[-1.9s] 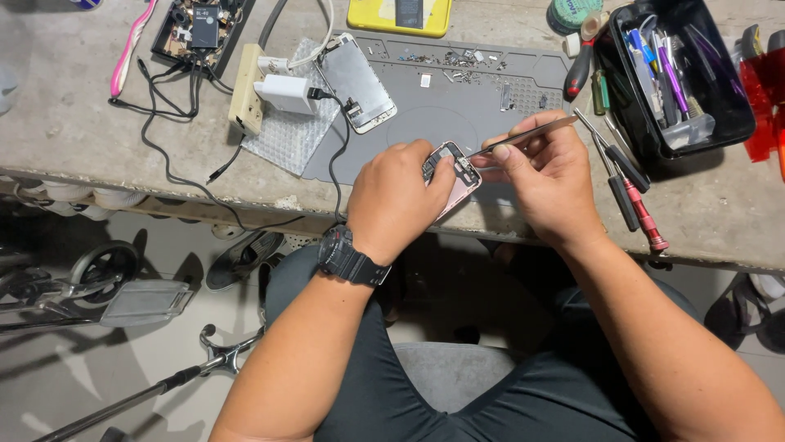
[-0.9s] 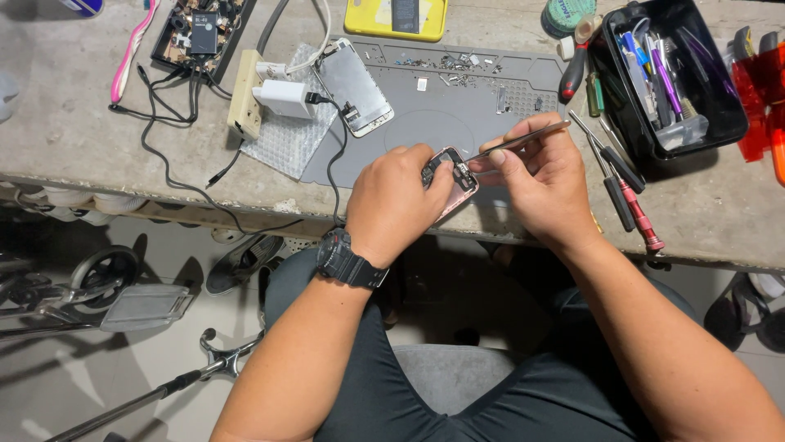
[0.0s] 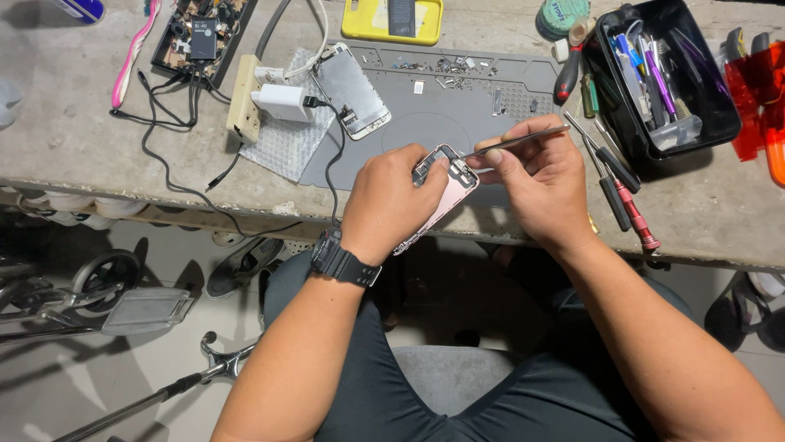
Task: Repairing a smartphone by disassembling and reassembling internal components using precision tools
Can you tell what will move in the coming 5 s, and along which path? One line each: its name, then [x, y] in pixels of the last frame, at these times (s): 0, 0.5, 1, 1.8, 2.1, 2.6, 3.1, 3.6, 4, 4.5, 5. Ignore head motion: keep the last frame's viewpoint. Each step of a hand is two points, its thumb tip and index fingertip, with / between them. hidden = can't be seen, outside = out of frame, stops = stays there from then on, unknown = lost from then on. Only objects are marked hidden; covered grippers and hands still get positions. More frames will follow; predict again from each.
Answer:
opened pink smartphone body: [439, 194] [440, 191] [439, 191] [444, 187] [446, 188] [460, 187] [465, 187] [464, 192] [457, 185] [464, 181] [469, 180]
metal tweezers: [516, 141] [521, 135] [518, 134] [527, 131] [606, 111] [586, 171] [591, 193] [596, 193] [586, 176] [599, 171] [599, 171]
gold precision screwdriver: [591, 223] [591, 223] [591, 223] [591, 223] [591, 223] hidden hidden hidden hidden [573, 175] [572, 163]
left hand: [441, 163]/[429, 175] [444, 170]/[438, 166] [440, 168]/[438, 157] [450, 179]/[448, 150] [445, 172]/[454, 162] [469, 171]/[470, 153] [475, 171]/[475, 157] [476, 178]/[473, 155] [476, 171]/[482, 150] [479, 172]/[490, 150] [476, 176]/[490, 155]
right hand: [492, 151]/[508, 138] [502, 143]/[519, 130] [501, 143]/[519, 129] [511, 135]/[530, 122] [589, 113]/[596, 100] [538, 166]/[555, 165] [545, 198]/[542, 182] [551, 207]/[560, 191] [559, 191]/[570, 188] [579, 194]/[586, 183] [557, 181]/[565, 161]

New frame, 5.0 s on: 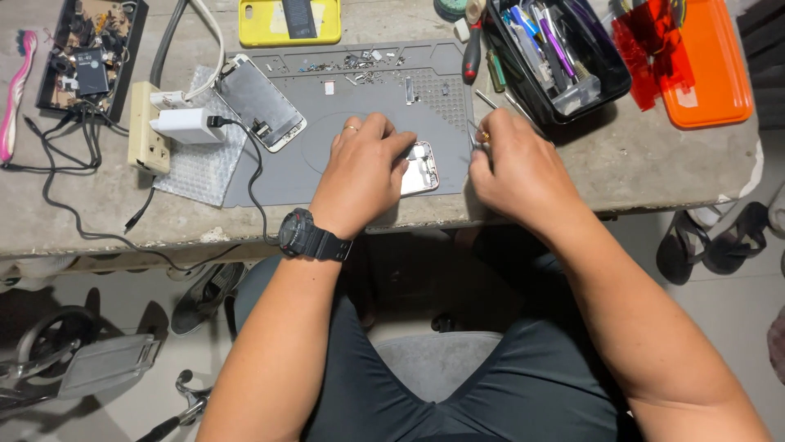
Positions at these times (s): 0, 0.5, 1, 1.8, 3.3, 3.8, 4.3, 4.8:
gold precision screwdriver: [483, 139] [507, 116] [458, 94] [462, 88] [413, 117] [410, 120] [408, 115] [409, 112]
left hand: [403, 166]/[413, 142] [422, 196]/[410, 135] [419, 198]/[425, 145] [415, 196]/[424, 166] [394, 202]/[380, 161] [390, 203]/[378, 153] [390, 203]/[378, 153] [393, 202]/[379, 159]
right hand: [479, 158]/[484, 136] [502, 145]/[511, 121] [479, 111]/[447, 93] [450, 97]/[437, 89] [416, 131]/[405, 82] [401, 126]/[390, 90] [412, 125]/[389, 82] [410, 122]/[395, 78]

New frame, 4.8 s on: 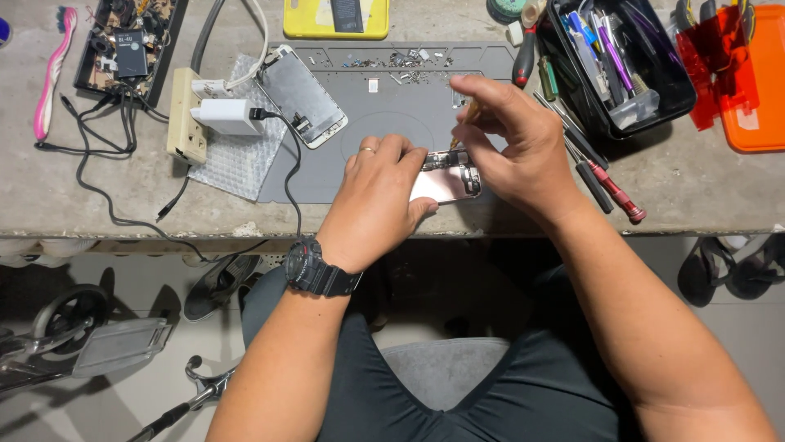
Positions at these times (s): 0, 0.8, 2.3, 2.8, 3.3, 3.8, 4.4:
metal tweezers: hidden hidden hidden hidden hidden [549, 151] [532, 147]
gold precision screwdriver: [466, 120] [472, 121] [547, 95] [545, 133] [542, 170] [539, 205] [539, 205]
right hand: [463, 129]/[457, 84] [460, 130]/[461, 86] [528, 100]/[564, 36] [547, 146]/[558, 137] [535, 175]/[543, 170] [557, 168]/[559, 157] [536, 158]/[524, 131]

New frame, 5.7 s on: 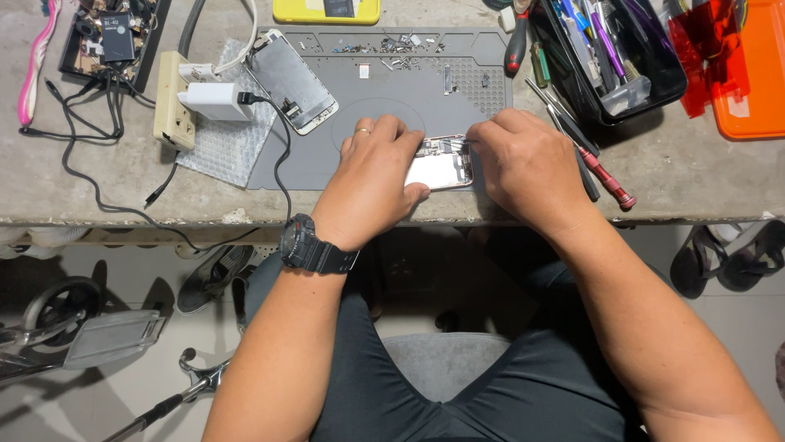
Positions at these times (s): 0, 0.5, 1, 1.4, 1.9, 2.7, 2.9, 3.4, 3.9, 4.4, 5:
metal tweezers: [470, 142] [467, 143] [471, 136] [502, 104] [475, 107] [477, 106] [479, 106] [496, 101] [516, 101] [512, 103] [509, 104]
left hand: [421, 194]/[417, 139] [422, 194]/[417, 140] [421, 194]/[417, 139] [422, 194]/[421, 145] stops
right hand: [478, 142]/[475, 143] [476, 139]/[474, 143] [483, 133]/[478, 135] [510, 104]/[506, 100] [484, 108]/[482, 104] [487, 107]/[485, 104] [489, 107]/[486, 103] [507, 101]/[502, 98] [530, 102]/[521, 99] [525, 106]/[517, 100] [519, 105]/[513, 103]

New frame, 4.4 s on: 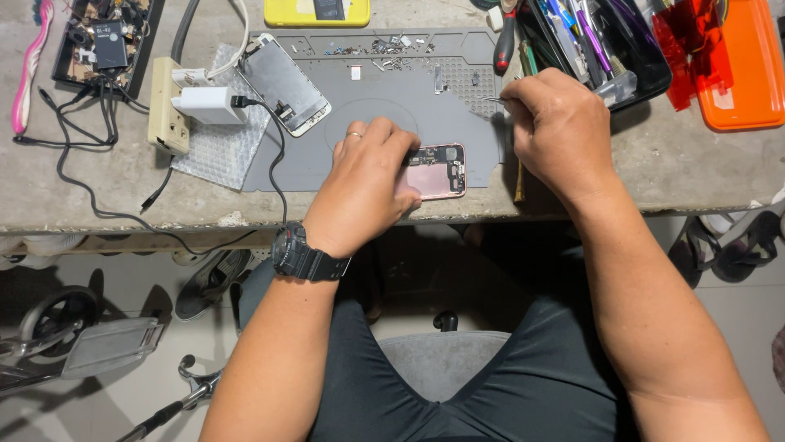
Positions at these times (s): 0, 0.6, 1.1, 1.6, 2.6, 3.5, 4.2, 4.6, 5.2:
metal tweezers: [502, 101] [499, 101] [479, 112] [484, 106] [470, 96] [496, 81] [495, 89] [494, 85] [488, 97]
left hand: [411, 198]/[413, 154] [414, 202]/[415, 149] [414, 201]/[415, 152] [429, 192]/[416, 151] [423, 191]/[412, 153] stops
right hand: [515, 103]/[507, 97] [509, 102]/[503, 100] [488, 112]/[485, 110] [496, 107]/[492, 95] [479, 104]/[489, 97] [502, 91]/[507, 76] [504, 96]/[509, 86] [498, 93]/[507, 88] [489, 106]/[492, 96]

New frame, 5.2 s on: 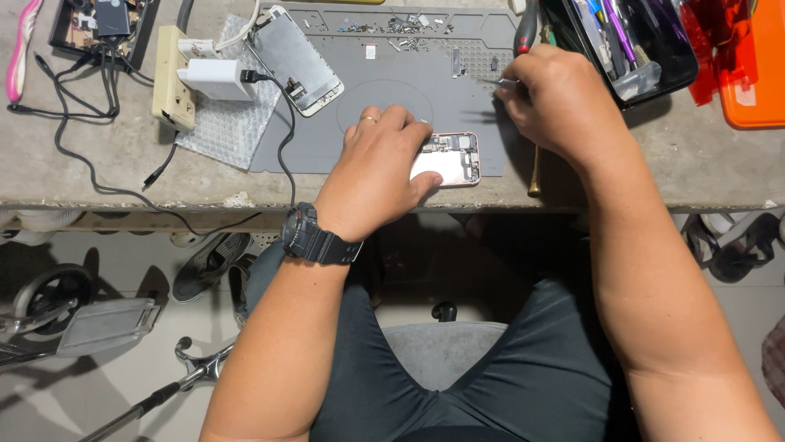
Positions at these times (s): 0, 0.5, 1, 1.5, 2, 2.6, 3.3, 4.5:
metal tweezers: [505, 83] [478, 92] [476, 86] [522, 70] [513, 87] [526, 85] [522, 99] [527, 92]
right hand: [506, 94]/[510, 83] [503, 92]/[512, 89] [498, 91]/[507, 88] [527, 91]/[529, 81] [521, 99]/[525, 84] [535, 98]/[529, 85] [526, 108]/[511, 89] [532, 100]/[519, 86]

